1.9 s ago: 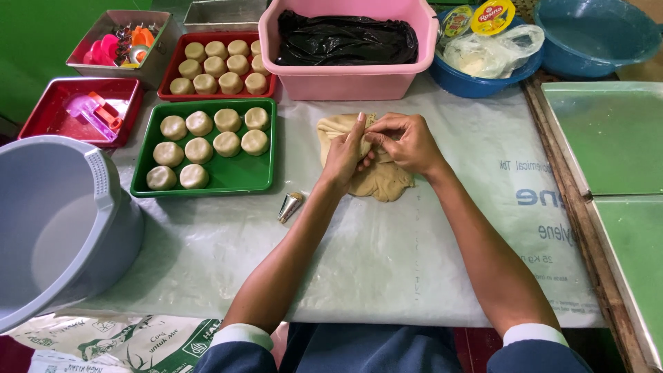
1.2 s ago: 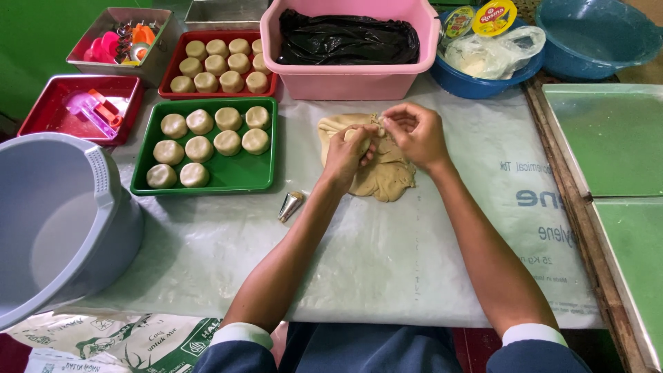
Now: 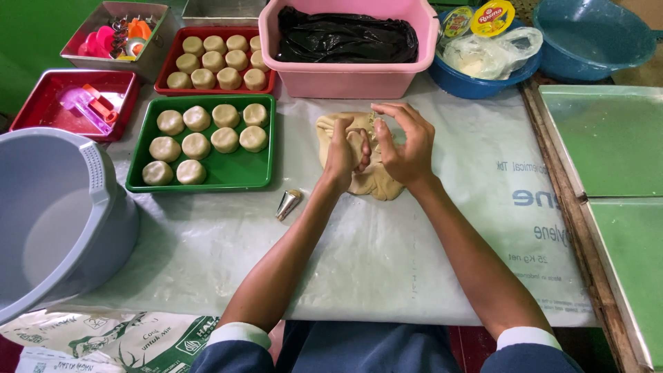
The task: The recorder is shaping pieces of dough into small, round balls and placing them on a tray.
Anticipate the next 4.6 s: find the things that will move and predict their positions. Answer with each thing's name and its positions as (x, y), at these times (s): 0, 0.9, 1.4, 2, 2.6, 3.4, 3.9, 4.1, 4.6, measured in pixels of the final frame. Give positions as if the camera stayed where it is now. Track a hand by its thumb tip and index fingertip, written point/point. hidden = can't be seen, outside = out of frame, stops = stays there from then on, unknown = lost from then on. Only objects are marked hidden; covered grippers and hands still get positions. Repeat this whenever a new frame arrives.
small dough ball: (355, 147) hidden hidden hidden (399, 149) (396, 149) (392, 146) (386, 145) (371, 141)
left hand: (353, 110)/(364, 146) (334, 106)/(377, 108) (317, 105)/(358, 100) (305, 108)/(315, 61) (404, 160)/(390, 98) (408, 140)/(385, 89) (396, 145)/(375, 96) (422, 175)/(400, 101) (373, 134)/(348, 81)
right hand: (378, 119)/(370, 109) (378, 120)/(370, 123) (337, 150)/(337, 123) (359, 153)/(349, 115) (407, 125)/(394, 95) (398, 129)/(385, 103) (423, 115)/(404, 74) (422, 112)/(400, 79) (396, 131)/(380, 90)

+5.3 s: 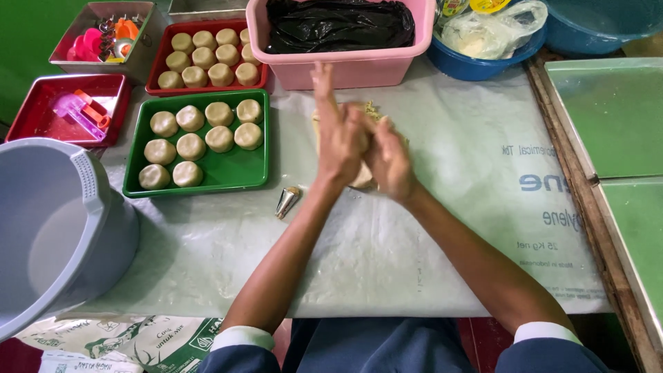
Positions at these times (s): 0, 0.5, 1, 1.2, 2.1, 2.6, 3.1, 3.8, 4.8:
small dough ball: hidden hidden (416, 143) (391, 144) (366, 115) (374, 124) (375, 129) (349, 136) (363, 140)
left hand: (360, 118)/(331, 66) (348, 116)/(334, 67) (427, 164)/(406, 112) (395, 149)/(375, 89) (366, 106)/(341, 96) (380, 128)/(358, 96) (376, 121)/(364, 97) (350, 110)/(361, 117) (369, 110)/(374, 114)
right hand: (385, 121)/(346, 100) (365, 134)/(348, 137) (466, 93)/(430, 52) (401, 110)/(376, 81) (365, 133)/(367, 102) (364, 134)/(367, 107) (357, 147)/(361, 105) (374, 128)/(379, 124) (369, 127)/(366, 128)

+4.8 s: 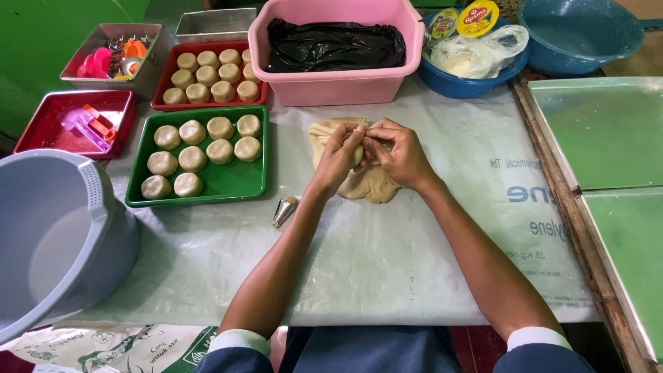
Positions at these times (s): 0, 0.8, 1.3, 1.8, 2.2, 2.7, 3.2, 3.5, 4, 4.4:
small dough ball: (355, 153) (347, 153) (333, 149) (335, 152) (333, 157) (340, 155) (350, 144) (360, 135) (369, 140) (371, 144)
left hand: (360, 125)/(366, 129) (351, 136)/(357, 124) (331, 118)/(340, 148) (328, 114)/(341, 140) (315, 112)/(330, 149) (342, 145)/(344, 121) (340, 125)/(350, 121) (361, 130)/(346, 117) (376, 143)/(364, 123) (377, 150)/(361, 115)
right hand: (360, 141)/(357, 142) (377, 127)/(377, 121) (376, 140)/(370, 129) (375, 139)/(371, 128) (369, 137)/(370, 133) (368, 128)/(369, 117) (347, 161)/(341, 138) (344, 154)/(356, 117) (359, 146)/(363, 128) (357, 157)/(356, 122)

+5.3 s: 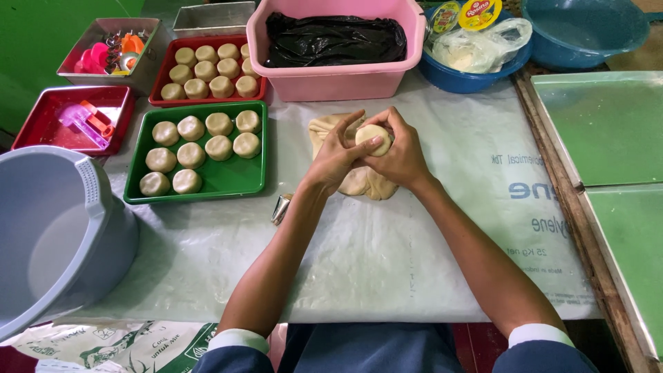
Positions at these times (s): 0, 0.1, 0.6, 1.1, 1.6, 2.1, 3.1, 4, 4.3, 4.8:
small dough ball: (373, 140) (372, 143) (369, 144) (364, 136) (365, 143) (367, 151) (367, 152) (370, 146) stops
left hand: (375, 141)/(358, 114) (374, 144)/(357, 112) (371, 137)/(355, 114) (371, 136)/(359, 121) (372, 139)/(361, 110) (381, 157)/(358, 113) (376, 143)/(358, 115) (379, 155)/(362, 112) stops
right hand: (357, 153)/(368, 125) (353, 159)/(360, 123) (349, 158)/(352, 134) (347, 150)/(349, 121) (353, 161)/(344, 123) (358, 155)/(347, 133) (354, 162)/(354, 135) (356, 160)/(349, 132) (359, 161)/(351, 139) (361, 161)/(357, 142)

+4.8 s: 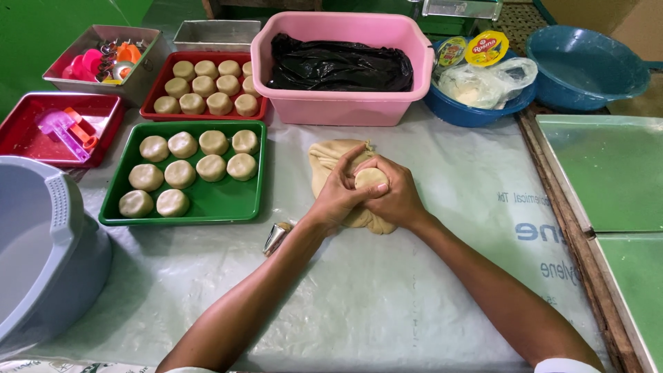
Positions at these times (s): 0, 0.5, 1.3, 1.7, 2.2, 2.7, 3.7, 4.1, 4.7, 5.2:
small dough ball: (371, 182) (360, 170) (372, 182) (373, 185) (361, 160) (356, 162) (360, 164) (355, 176) (359, 168) (355, 168)
left hand: (383, 190)/(362, 145) (367, 170)/(358, 143) (368, 171)/(362, 149) (377, 181)/(364, 148) (369, 169)/(356, 141) (353, 160)/(356, 154) (342, 152)/(348, 152) (352, 162)/(354, 148) (361, 164)/(360, 157) (357, 161)/(367, 171)
right hand: (360, 194)/(357, 175) (354, 194)/(359, 165) (353, 189)/(361, 172) (351, 190)/(354, 173) (361, 179)/(370, 142) (352, 178)/(362, 147) (358, 173)/(364, 157) (350, 193)/(352, 148) (354, 184)/(360, 148) (350, 184)/(352, 155)

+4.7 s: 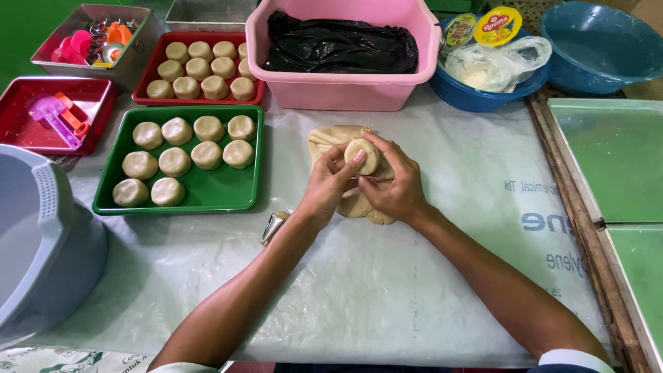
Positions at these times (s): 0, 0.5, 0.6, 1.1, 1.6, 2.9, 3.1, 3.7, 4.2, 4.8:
small dough ball: (362, 156) (357, 156) (349, 160) (355, 162) (373, 175) (369, 178) stops
left hand: (364, 152)/(363, 144) (359, 149)/(370, 159) (361, 151)/(370, 159) (359, 152)/(359, 149) (386, 182)/(359, 135) (386, 191)/(361, 141) (384, 188)/(359, 137) (361, 163)/(352, 140) (382, 190)/(361, 140) (376, 177)/(350, 139)
right hand: (357, 173)/(362, 135) (352, 173)/(354, 142) (344, 185)/(344, 148) (346, 178)/(362, 145) (345, 180)/(351, 155) (352, 184)/(349, 166) (352, 182)/(347, 166) (341, 193)/(352, 163) (351, 190)/(353, 167) (346, 190)/(349, 171)

